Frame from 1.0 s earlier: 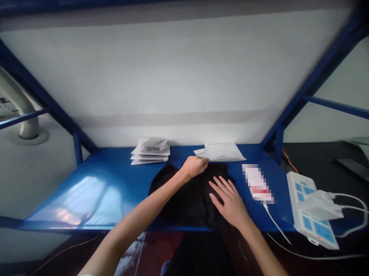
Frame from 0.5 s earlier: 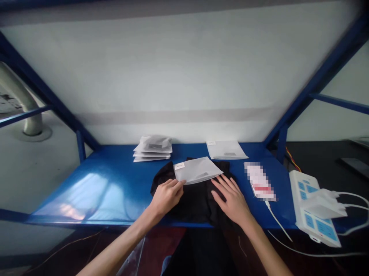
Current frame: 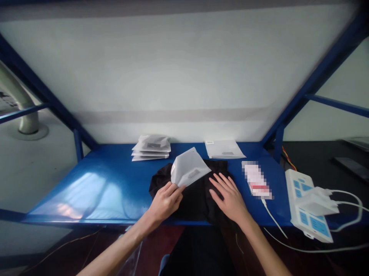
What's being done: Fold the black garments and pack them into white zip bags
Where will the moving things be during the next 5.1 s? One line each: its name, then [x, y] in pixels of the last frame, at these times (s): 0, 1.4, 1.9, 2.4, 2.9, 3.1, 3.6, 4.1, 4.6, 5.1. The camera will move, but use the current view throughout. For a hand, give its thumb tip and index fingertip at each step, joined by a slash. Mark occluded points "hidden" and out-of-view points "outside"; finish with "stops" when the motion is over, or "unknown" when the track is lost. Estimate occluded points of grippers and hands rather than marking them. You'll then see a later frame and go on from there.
white translucent zip bag: [190, 167] [196, 168] [196, 167] stops
left hand: [178, 191]/[186, 186] [189, 185]/[195, 183] [190, 186]/[197, 172] [195, 188]/[201, 171] [191, 184]/[195, 179] [191, 183]/[193, 183] stops
right hand: [212, 191]/[209, 179] [222, 204]/[217, 186] [226, 194]/[219, 185] [220, 195]/[215, 182] [206, 182]/[201, 172] [202, 178]/[198, 166] [206, 184]/[202, 169] [196, 175]/[196, 161] [204, 175]/[199, 165] [204, 183]/[202, 172]

